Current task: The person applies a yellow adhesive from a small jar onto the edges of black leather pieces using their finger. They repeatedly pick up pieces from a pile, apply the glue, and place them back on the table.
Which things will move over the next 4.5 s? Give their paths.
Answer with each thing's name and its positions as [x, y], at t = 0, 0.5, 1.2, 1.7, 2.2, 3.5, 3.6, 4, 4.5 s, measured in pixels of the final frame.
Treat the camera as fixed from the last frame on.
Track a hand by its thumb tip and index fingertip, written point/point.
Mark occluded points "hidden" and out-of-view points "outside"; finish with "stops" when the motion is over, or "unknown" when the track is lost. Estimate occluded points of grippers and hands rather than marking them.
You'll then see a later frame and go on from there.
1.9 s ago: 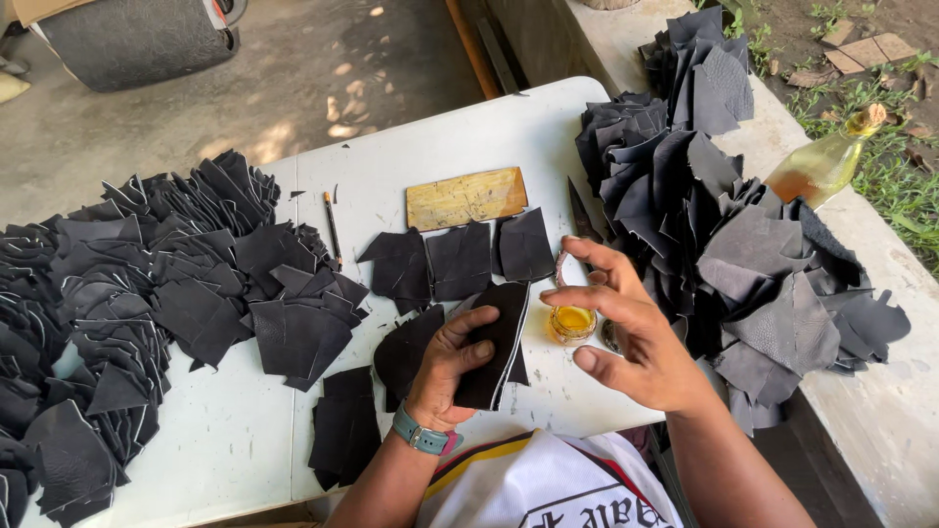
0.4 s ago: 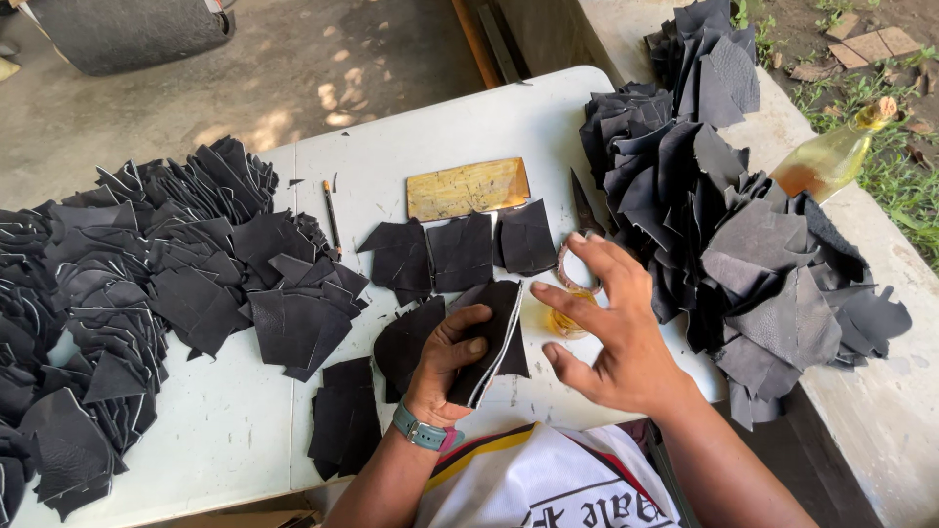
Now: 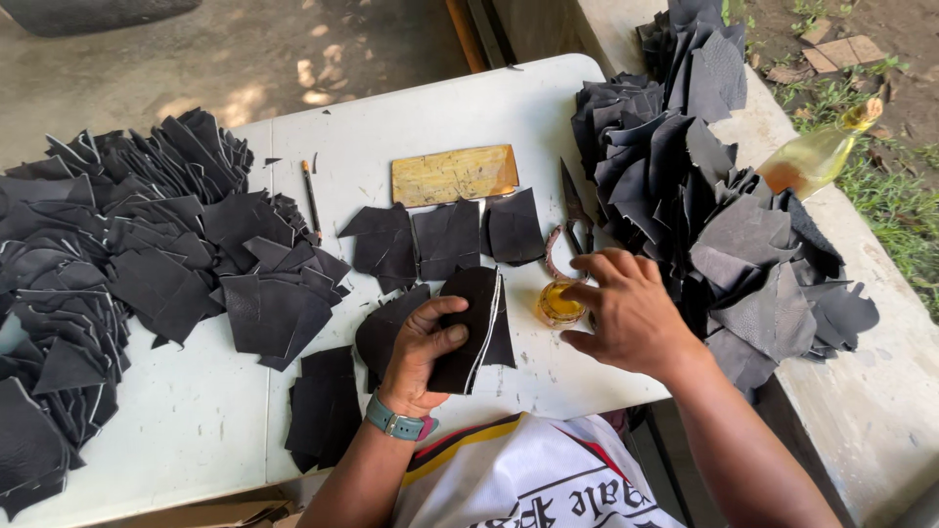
squarish stack of black leather pieces: [468, 329] [473, 314] [489, 320] [485, 320] [482, 313] [470, 303] stops
left hand: [465, 333]/[462, 306] [469, 327]/[467, 293] [488, 326]/[486, 295] [483, 326]/[482, 294] [483, 320]/[480, 289] [464, 332]/[462, 282] [466, 333]/[462, 283] [472, 329]/[463, 286] [469, 324]/[462, 283]
right hand: [567, 338]/[561, 292] [589, 353]/[583, 314] [556, 335]/[548, 257] [550, 323]/[542, 266] [528, 375]/[503, 319] [576, 324]/[562, 295] [575, 322]/[560, 296] [548, 380]/[528, 297] [530, 404]/[512, 334]

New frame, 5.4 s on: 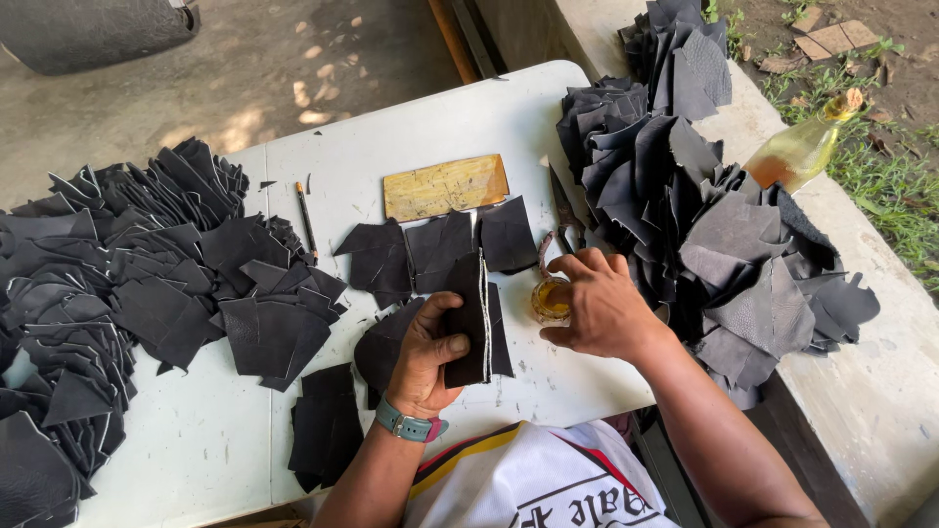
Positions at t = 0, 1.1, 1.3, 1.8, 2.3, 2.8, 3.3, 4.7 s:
squarish stack of black leather pieces: [467, 318] [484, 313] [479, 310] [476, 312] [474, 310] [467, 312] [471, 326] [408, 310]
left hand: [462, 345]/[458, 301] [480, 334]/[476, 292] [477, 329]/[471, 289] [476, 330]/[469, 291] [476, 330]/[467, 290] [469, 333]/[464, 290] [474, 344]/[471, 299] [425, 324]/[417, 287]
right hand: [547, 337]/[544, 302] [548, 389]/[521, 341] [546, 407]/[513, 362] [532, 416]/[516, 368] [535, 437]/[497, 375] [524, 437]/[500, 386] [518, 397]/[497, 347] [524, 244]/[515, 165]

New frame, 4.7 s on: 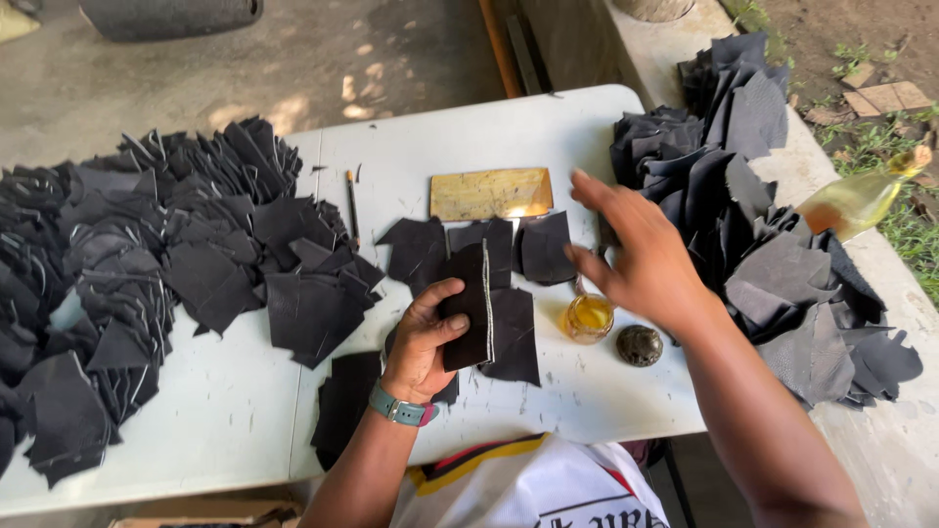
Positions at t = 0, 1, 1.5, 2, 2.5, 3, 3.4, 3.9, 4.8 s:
yellow rectangular board: [490, 194] [655, 99] [745, 223] [737, 214] stops
squarish stack of black leather pieces: [468, 305] [523, 178] [531, 184] stops
tapered stack of black leather pieces: [312, 315] [312, 315] [312, 315] [312, 315] [312, 315] [317, 298] [333, 314] [315, 307] [306, 325]
left hand: [464, 323]/[460, 285] [520, 187]/[521, 163] [532, 191]/[518, 147] [337, 282]/[311, 250] [321, 312]/[256, 267] [330, 316]/[275, 269] [341, 330]/[312, 288] [320, 321]/[294, 290] [305, 346]/[294, 319]
right hand: [577, 256]/[582, 178] [719, 97]/[731, 5] [810, 246]/[848, 199] [652, 309]/[664, 275] [579, 333]/[584, 290] [585, 339]/[592, 295] [586, 340]/[591, 297] [584, 348]/[592, 299] [566, 348]/[573, 300]

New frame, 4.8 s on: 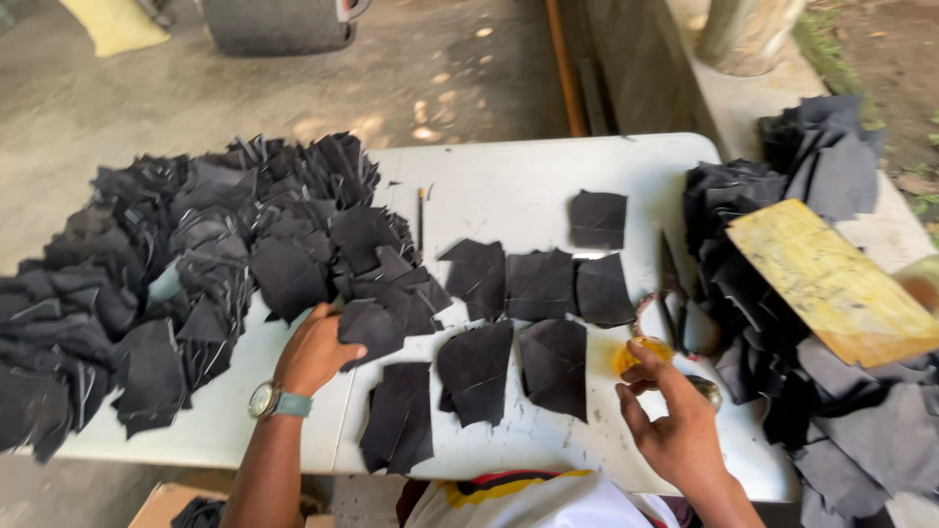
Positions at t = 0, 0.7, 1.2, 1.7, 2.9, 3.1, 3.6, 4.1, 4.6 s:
tapered stack of black leather pieces: [370, 330] [534, 313] [562, 316] [587, 330] [592, 326] [598, 333] [606, 348] [599, 345] [598, 346]
left hand: [361, 349]/[354, 321] [526, 319]/[523, 293] [541, 308]/[532, 289] [573, 345]/[561, 296] [561, 339]/[566, 300] [568, 345]/[575, 305] [575, 359]/[587, 318] [568, 356]/[582, 318] [567, 357]/[579, 319]
right hand: [621, 391]/[635, 343] [572, 325]/[606, 265] [594, 320]/[616, 270] [603, 346]/[637, 274] [684, 406]/[672, 368] [692, 414]/[681, 371] [657, 392]/[645, 327] [644, 385]/[637, 323] [648, 375]/[651, 317]

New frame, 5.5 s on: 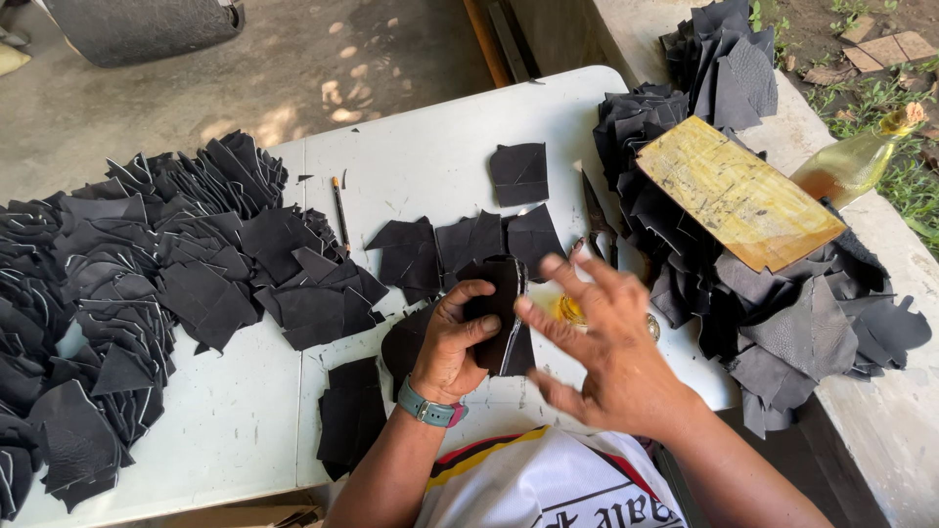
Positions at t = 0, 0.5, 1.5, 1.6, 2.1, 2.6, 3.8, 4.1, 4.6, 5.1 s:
tapered stack of black leather pieces: [494, 315] [482, 307] [491, 300] [493, 300] [493, 302] [480, 299] [490, 298] [496, 304] [493, 318] [498, 344]
left hand: [493, 323]/[488, 292] [482, 315]/[474, 285] [491, 306]/[484, 276] [492, 309]/[485, 279] [494, 310]/[486, 279] [487, 306]/[475, 277] [490, 305]/[482, 272] [490, 308]/[485, 278] [488, 320]/[487, 292] [490, 341]/[492, 310]
right hand: [538, 381]/[520, 318] [593, 329]/[589, 296] [546, 426]/[508, 374] [540, 409]/[511, 359] [537, 367]/[515, 330] [558, 411]/[534, 368] [559, 398]/[514, 372] [552, 396]/[510, 354] [550, 394]/[502, 368] [575, 328]/[545, 282]

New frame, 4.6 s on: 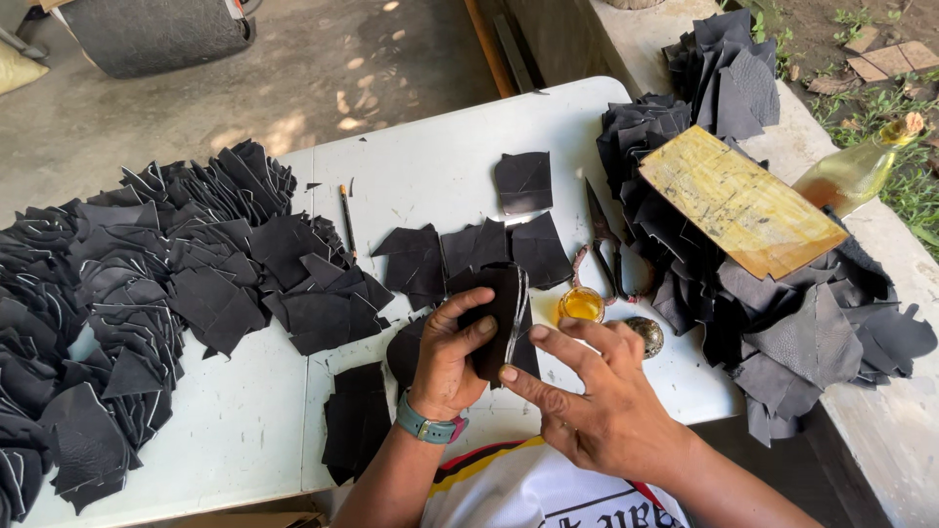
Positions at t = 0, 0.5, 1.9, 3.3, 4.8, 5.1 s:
tapered stack of black leather pieces: [496, 321] [500, 347] [460, 188] stops
angular stack of black leather pieces: [321, 320] [321, 320] [310, 311] [314, 356] [490, 346] [494, 352]
left hand: [490, 323]/[489, 296] [492, 345]/[495, 314] [343, 295]/[330, 276] [322, 357]/[334, 348] [489, 338]/[493, 287] [492, 353]/[501, 302]
right hand: [551, 398]/[504, 371] [577, 332]/[547, 286] [590, 329]/[602, 274] [573, 342]/[570, 315] [570, 349]/[563, 286] [546, 331]/[535, 267]

